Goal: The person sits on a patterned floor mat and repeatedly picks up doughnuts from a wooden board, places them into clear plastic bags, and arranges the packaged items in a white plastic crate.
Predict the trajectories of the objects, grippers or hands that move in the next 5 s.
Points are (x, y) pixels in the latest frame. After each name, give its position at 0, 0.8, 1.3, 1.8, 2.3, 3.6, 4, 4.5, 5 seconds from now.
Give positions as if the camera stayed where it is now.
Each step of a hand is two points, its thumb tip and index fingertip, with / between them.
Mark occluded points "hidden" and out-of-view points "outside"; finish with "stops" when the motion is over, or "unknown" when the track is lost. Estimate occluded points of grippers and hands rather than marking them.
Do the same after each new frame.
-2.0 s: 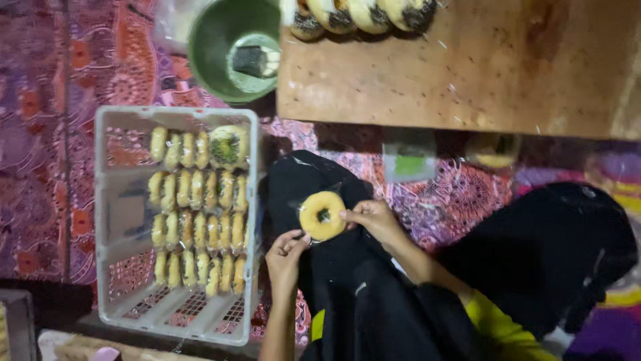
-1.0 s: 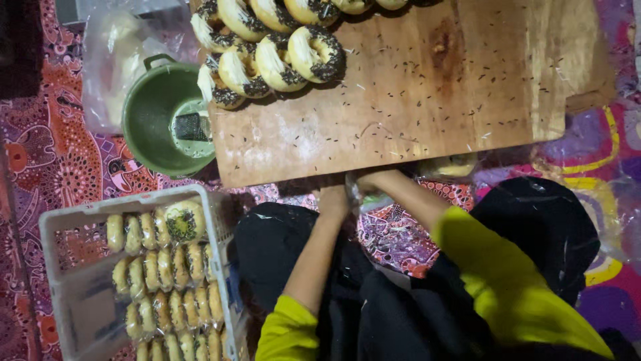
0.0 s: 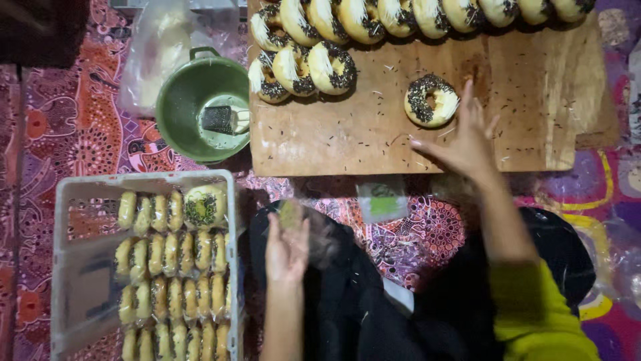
bagged doughnut: (456, 185) (456, 185) (456, 185) (456, 185) (456, 185) (335, 308) (152, 219) (175, 208) hidden
chocolate sprinkle doughnut: (432, 100) (396, 202) (463, 283) (368, 257) (307, 241) (313, 336) (141, 216) (169, 200) (168, 211)
clear plastic bag with green label: (302, 231) (390, 205) (451, 261) (481, 282) (308, 241) (313, 336) (144, 214) (171, 200) hidden
left hand: (271, 215)/(288, 200) (385, 199)/(373, 180) (419, 237)/(429, 228) (461, 334)/(473, 329) (294, 274)/(294, 271) (309, 356)/(289, 269) (147, 227)/(141, 227) (160, 203)/(143, 192) (136, 216)/(129, 205)
right hand: (419, 142)/(473, 78) (422, 232)/(484, 174) (467, 243)/(460, 223) (481, 278)/(468, 254) (344, 244)/(342, 237) (339, 297)/(324, 308) (342, 286)/(326, 295) (377, 260)/(362, 266) (389, 249)/(375, 254)

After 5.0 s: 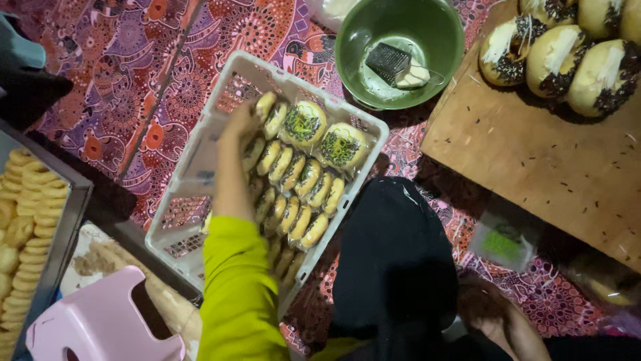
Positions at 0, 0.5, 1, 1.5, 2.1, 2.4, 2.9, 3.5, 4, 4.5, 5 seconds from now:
bagged doughnut: (606, 281) (606, 281) (606, 281) (583, 279) (258, 125) (251, 112) (274, 119) stops
chocolate sprinkle doughnut: (603, 78) (603, 78) (603, 78) (603, 78) (603, 78) (603, 78) (603, 78) (603, 78) (603, 78) (622, 88) outside
clear plastic bag with green label: hidden hidden hidden hidden hidden hidden (522, 258) (526, 267) (424, 216) (378, 211) (458, 189)
left hand: (262, 117)/(260, 103) (269, 137)/(251, 91) (277, 131)/(271, 108) (402, 247)/(404, 225) (265, 145)/(240, 124) (252, 105)/(226, 115) (493, 257)/(490, 235) (497, 236)/(486, 218) (400, 181)/(420, 178) (351, 176)/(372, 169) (428, 163)/(457, 152)
right hand: (494, 294)/(468, 285) (505, 291)/(481, 278) (609, 324)/(606, 319) (580, 277)/(580, 286) (439, 323)/(460, 286) (462, 320)/(476, 288) (561, 300)/(567, 277) (515, 280)/(517, 252) (544, 114)/(547, 117) (583, 113)/outside (614, 160)/outside

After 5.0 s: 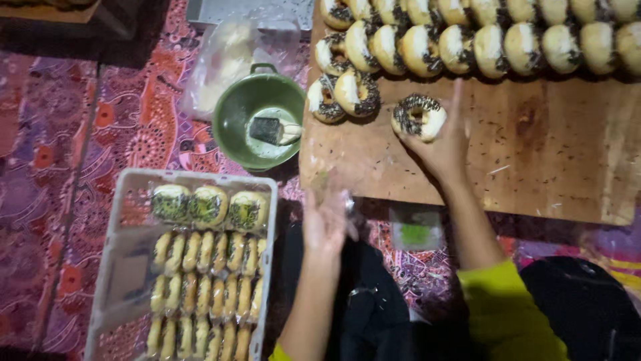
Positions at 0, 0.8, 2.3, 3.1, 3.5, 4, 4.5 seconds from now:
chocolate sprinkle doughnut: (419, 118) (409, 215) (352, 287) (477, 232) stops
chocolate sprinkle doughnut: (357, 93) (357, 93) (357, 93) (357, 93) (357, 93) (357, 93) (393, 134)
clear plastic bag with green label: (334, 203) (412, 224) (341, 269) (472, 229) hidden hidden hidden
clear plastic bag with green label: hidden hidden hidden (409, 232) (406, 241) (285, 212) (305, 200)
left hand: (303, 192)/(322, 176) (397, 208)/(384, 191) (318, 285)/(321, 282) (389, 226)/(382, 205) (388, 227)/(384, 203) (262, 199)/(279, 186) (277, 186)/(298, 171)
right hand: (400, 147)/(465, 90) (449, 246)/(480, 212) (367, 274)/(361, 267) (442, 225)/(456, 212) (397, 228)/(402, 225) (351, 136)/(385, 96) (383, 164)/(435, 98)

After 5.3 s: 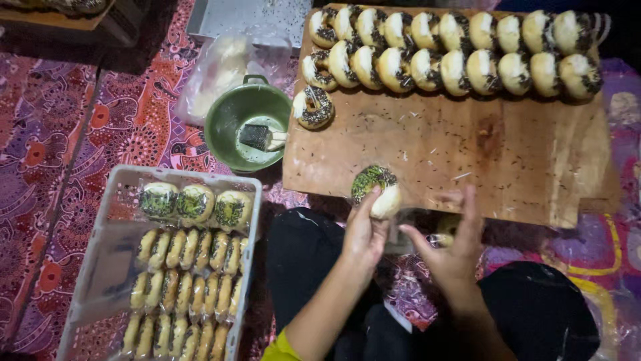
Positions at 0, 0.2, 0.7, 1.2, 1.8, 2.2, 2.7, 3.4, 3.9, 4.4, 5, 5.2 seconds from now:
chocolate sprinkle doughnut: (377, 192) (420, 236) (429, 317) (321, 279) (418, 249) (466, 229) stops
chocolate sprinkle doughnut: (314, 107) (314, 107) (314, 107) (314, 107) (314, 107) (314, 107) (314, 107) (344, 134) (349, 199) (398, 208) (462, 314) (436, 323)
clear plastic bag with green label: (381, 206) (422, 238) (432, 317) (319, 276) (418, 249) hidden hidden hidden hidden hidden hidden hidden
clear plastic bag with green label: hidden hidden hidden hidden (389, 234) (390, 239) (360, 235) (267, 208) (318, 199) (413, 238) (489, 336) (463, 354)
left hand: (379, 193)/(384, 189) (407, 226)/(390, 203) (428, 315)/(448, 311) (287, 271)/(301, 264) (374, 274)/(364, 248) (372, 232)/(369, 209) (331, 230)/(335, 218) (244, 202)/(263, 188) (302, 184)/(319, 174) (395, 210)/(397, 197) (457, 299)/(463, 293) (448, 333)/(458, 324)
right hand: (400, 222)/(448, 182) (442, 224)/(438, 213) (460, 300)/(453, 271) (335, 250)/(327, 250) (426, 249)/(432, 240) (383, 215)/(388, 200) (363, 287)/(349, 246) (339, 168)/(376, 106) (350, 226)/(404, 161) (419, 247)/(483, 208) (491, 307)/(485, 288) (532, 261)/(535, 251)

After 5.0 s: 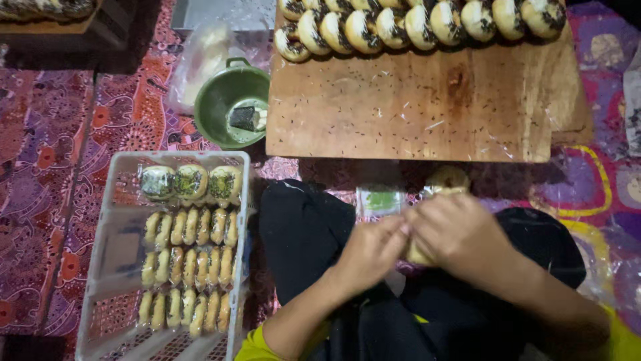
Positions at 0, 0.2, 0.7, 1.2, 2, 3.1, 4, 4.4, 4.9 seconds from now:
chocolate sprinkle doughnut: (419, 251) (395, 261) (346, 256) (374, 236) (452, 198) stops
chocolate sprinkle doughnut: (543, 16) (543, 16) (543, 16) (543, 16) (543, 16) (511, 133) (373, 188) (399, 246) (388, 295)
clear plastic bag with green label: (417, 246) (391, 260) (334, 243) (371, 227) hidden hidden hidden hidden hidden
clear plastic bag with green label: hidden hidden hidden (375, 198) (361, 200) (356, 198) (373, 205) (395, 239) (393, 288)
left hand: (400, 227)/(407, 223) (389, 253)/(400, 247) (306, 229)/(316, 228) (336, 255)/(334, 239) (367, 200)/(345, 181) (322, 175)/(342, 167) (373, 188)/(379, 182) (385, 228)/(398, 227) (379, 286)/(397, 276)
right hand: (427, 227)/(419, 211) (471, 190)/(473, 180) (356, 219)/(348, 222) (386, 225)/(388, 214) (370, 198)/(364, 189) (491, 148)/(582, 126) (398, 223)/(442, 175) (417, 233)/(408, 215) (405, 301)/(392, 276)

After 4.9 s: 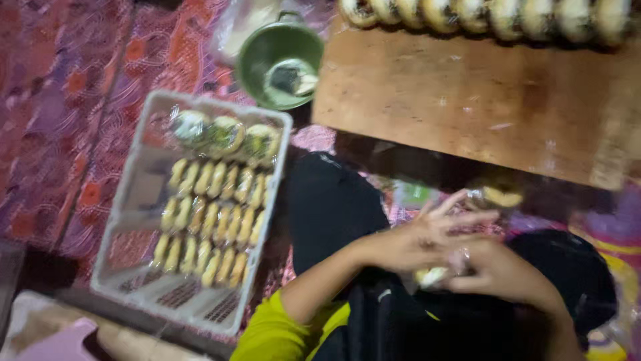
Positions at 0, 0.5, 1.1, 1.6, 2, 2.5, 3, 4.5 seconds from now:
chocolate sprinkle doughnut: hidden hidden hidden (468, 200) (468, 200) (456, 212) (246, 193) hidden
chocolate sprinkle doughnut: hidden hidden hidden hidden hidden (458, 205) (245, 206) (212, 178)
chocolate sprinkle doughnut: (502, 194) (502, 194) (492, 211) (353, 245) (246, 194) hidden hidden hidden
chocolate sprinkle doughnut: (433, 275) (319, 193) (499, 200) (332, 258) (241, 187) stops
clear plastic bag with green label: (441, 269) (319, 195) (499, 200) (332, 258) (241, 187) hidden hidden hidden
left hand: (446, 262)/(467, 256) (304, 211)/(302, 211) (483, 190)/(478, 184) (313, 249)/(317, 210) (235, 191)/(230, 198) (265, 205)/(251, 196) (242, 224)/(229, 197) (402, 204)/(386, 188)
right hand: (447, 284)/(436, 257) (348, 201)/(347, 198) (509, 203)/(519, 203) (378, 264)/(361, 261) (459, 206)/(461, 205) (461, 197)/(487, 195) (331, 269)/(325, 221) (431, 203)/(441, 205)

